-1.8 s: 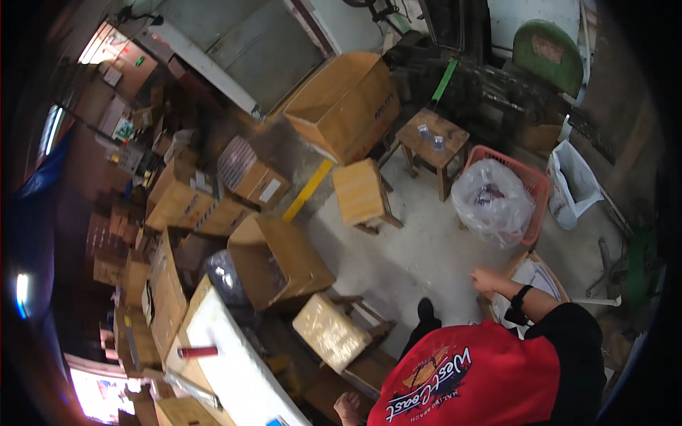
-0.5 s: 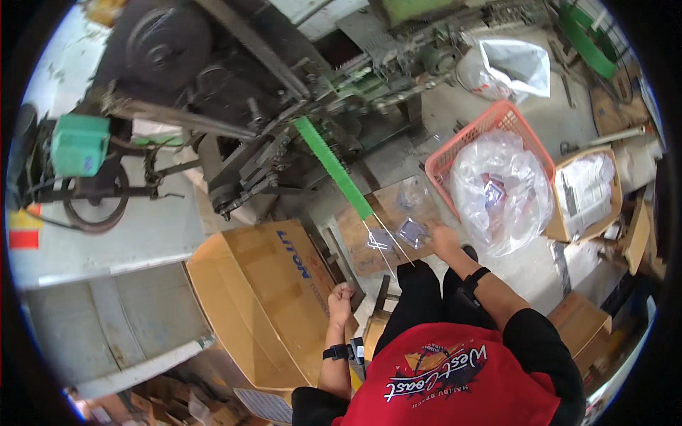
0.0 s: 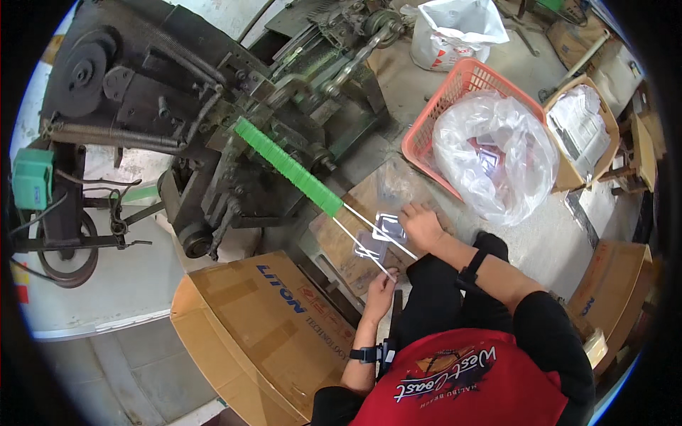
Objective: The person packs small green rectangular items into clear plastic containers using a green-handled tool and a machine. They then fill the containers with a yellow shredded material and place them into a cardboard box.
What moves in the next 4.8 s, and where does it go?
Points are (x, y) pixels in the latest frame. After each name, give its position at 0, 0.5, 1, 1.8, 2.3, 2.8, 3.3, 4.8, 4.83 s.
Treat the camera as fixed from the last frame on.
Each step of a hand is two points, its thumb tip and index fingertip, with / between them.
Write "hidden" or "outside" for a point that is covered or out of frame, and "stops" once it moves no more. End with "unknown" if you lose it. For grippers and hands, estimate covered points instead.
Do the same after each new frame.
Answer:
clear plastic container: hidden (394, 216) (394, 252) (405, 254) (399, 257) (424, 266) (211, 337) hidden hidden
bunch of green clips: (327, 200) (327, 200) (327, 200) (374, 234) (389, 254) (421, 271) (209, 336) hidden hidden
small metal hand tool: hidden hidden hidden (375, 206) (388, 232) hidden hidden hidden hidden
left hand: (393, 278)/(395, 271) (370, 283)/(376, 275) (376, 250)/(388, 238) (375, 248)/(400, 231) (368, 247)/(390, 233) (402, 250)/(419, 248) (197, 330)/(208, 324) (282, 311)/(286, 309) (273, 311)/(278, 309)
right hand: (408, 224)/(404, 216) (404, 221)/(404, 218) (409, 246)/(409, 246) (380, 205)/(368, 204) (390, 231)/(376, 227) (427, 239)/(411, 226) (447, 204)/(444, 192) (444, 192)/(445, 186) (441, 192)/(442, 185)

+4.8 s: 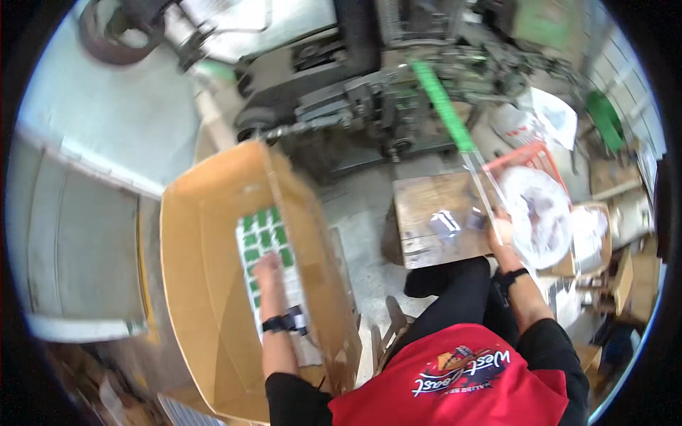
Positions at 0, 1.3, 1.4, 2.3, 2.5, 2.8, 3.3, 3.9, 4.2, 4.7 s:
clear plastic container: (476, 219) (467, 243) (470, 246) (481, 237) (488, 248) (514, 276) (462, 206) (278, 273) hidden hidden
bunch of green clips: hidden (454, 150) (460, 164) (483, 229) (491, 244) (511, 275) (464, 207) (279, 273) hidden hidden
clear plastic container: hidden hidden hidden hidden (512, 211) (512, 211) (484, 215) hidden hidden hidden
left hand: (272, 255)/(277, 256) (450, 224)/(461, 226) (456, 225)/(467, 226) (467, 208)/(480, 210) (480, 225)/(487, 228) (503, 252)/(509, 259) (473, 163)/(466, 184) (271, 266)/(273, 270) (304, 275)/(302, 271) (232, 244)/(234, 240)
right hand: (489, 217)/(491, 213) (471, 152)/(454, 133) (472, 157)/(458, 144) (495, 220)/(490, 211) (504, 234)/(501, 225) (534, 264)/(531, 250) (488, 227)/(495, 219) (493, 215)/(492, 210) (494, 215)/(493, 211) (486, 224)/(485, 218)

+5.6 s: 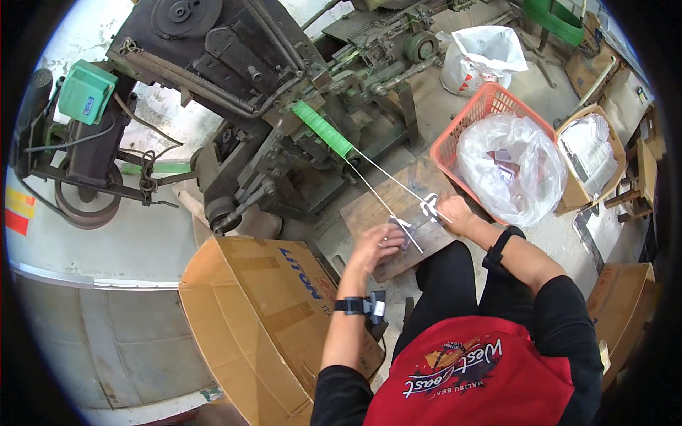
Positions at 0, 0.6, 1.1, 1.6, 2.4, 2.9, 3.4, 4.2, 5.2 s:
clear plastic container: (430, 208) (429, 231) (416, 272) (429, 309) (427, 234) (459, 269) (441, 282) (241, 295) hidden
bunch of green clips: (338, 143) (338, 143) (345, 141) (386, 185) (424, 227) (459, 264) (441, 278) (242, 293) hidden
small metal hand tool: hidden (438, 218) (411, 193) (379, 166) hidden hidden (480, 215) hidden hidden
left hand: (386, 226)/(395, 226) (409, 221)/(414, 218) (407, 249)/(419, 252) (431, 286)/(444, 288) (397, 217)/(413, 208) (445, 245)/(457, 245) (440, 255)/(451, 257) (221, 291)/(228, 292) (302, 315)/(296, 308)
right hand: (447, 213)/(445, 207) (437, 218)/(431, 210) (367, 138)/(337, 126) (379, 165)/(371, 162) (428, 218)/(419, 209) (470, 246)/(462, 238) (485, 221)/(477, 212) (458, 196)/(455, 192) (478, 194)/(480, 191)

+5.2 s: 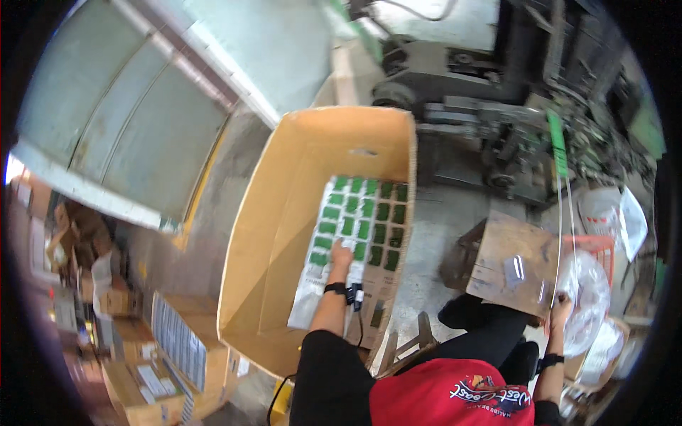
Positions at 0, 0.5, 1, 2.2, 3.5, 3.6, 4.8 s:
clear plastic container: hidden (597, 197) (536, 217) (538, 297) (322, 197) (315, 200) hidden
bunch of green clips: hidden (573, 164) (573, 164) (558, 289) (347, 197) (334, 201) hidden
small metal hand tool: hidden (610, 219) (559, 212) (565, 276) hidden hidden hidden
left hand: (347, 247)/(346, 236) (576, 157)/(567, 153) (543, 197)/(547, 194) (543, 277)/(552, 282) (342, 169)/(347, 177) (324, 181)/(329, 186) (341, 262)/(344, 264)
right hand: (557, 298)/(558, 297) (608, 213)/(608, 212) (564, 209)/(564, 210) (564, 276)/(562, 268) (535, 260)/(539, 254) (543, 252)/(550, 241) (536, 287)/(545, 276)

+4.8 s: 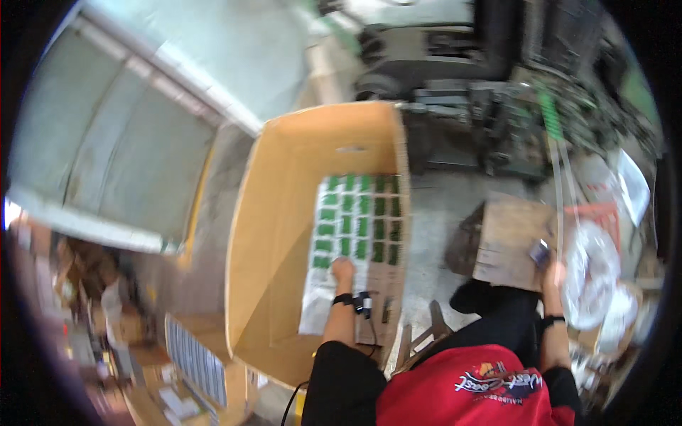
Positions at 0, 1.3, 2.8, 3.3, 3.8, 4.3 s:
clear plastic container: (540, 253) (503, 272) (468, 283) (470, 281) (482, 263) (479, 262)
small metal hand tool: hidden (521, 281) hidden hidden (541, 250) (533, 255)
left hand: (340, 265)/(343, 266) (509, 269)/(510, 265) (468, 269)/(472, 273) (471, 266)/(474, 271) (484, 243)/(485, 251) (481, 247)/(483, 252)
right hand: (539, 259)/(546, 248) (523, 283)/(523, 280) (541, 257)/(545, 250) (542, 256)/(542, 248) (540, 255)/(537, 244) (532, 254)/(534, 249)

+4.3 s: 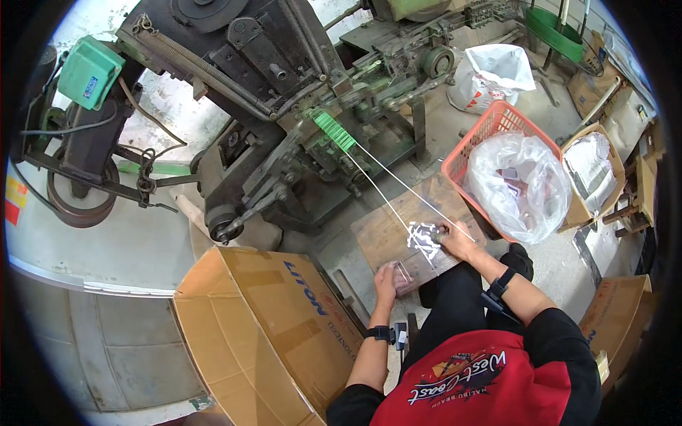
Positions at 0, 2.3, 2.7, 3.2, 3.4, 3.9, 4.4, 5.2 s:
clear plastic container: (397, 276) (399, 270) (399, 271) (390, 269) (425, 271) (440, 241) (477, 288) (262, 355)
bunch of green clips: (338, 133) (338, 133) (338, 133) (387, 184) (403, 198) (446, 236) (479, 289) (261, 354)
small metal hand tool: (441, 234) hidden hidden (381, 163) (405, 182) (444, 218) (491, 229) hidden
left hand: (389, 264)/(397, 264) (392, 266)/(396, 261) (392, 266)/(395, 260) (381, 262)/(394, 258) (404, 260)/(431, 259) (421, 235)/(440, 221) (466, 262)/(478, 272) (252, 351)/(257, 350)
right hand: (439, 235)/(439, 228) (351, 125)/(333, 120) (350, 127)/(331, 117) (382, 163)/(373, 162) (402, 182)/(392, 179) (446, 219)/(433, 213) (492, 231)/(482, 220) (519, 224)/(516, 214)

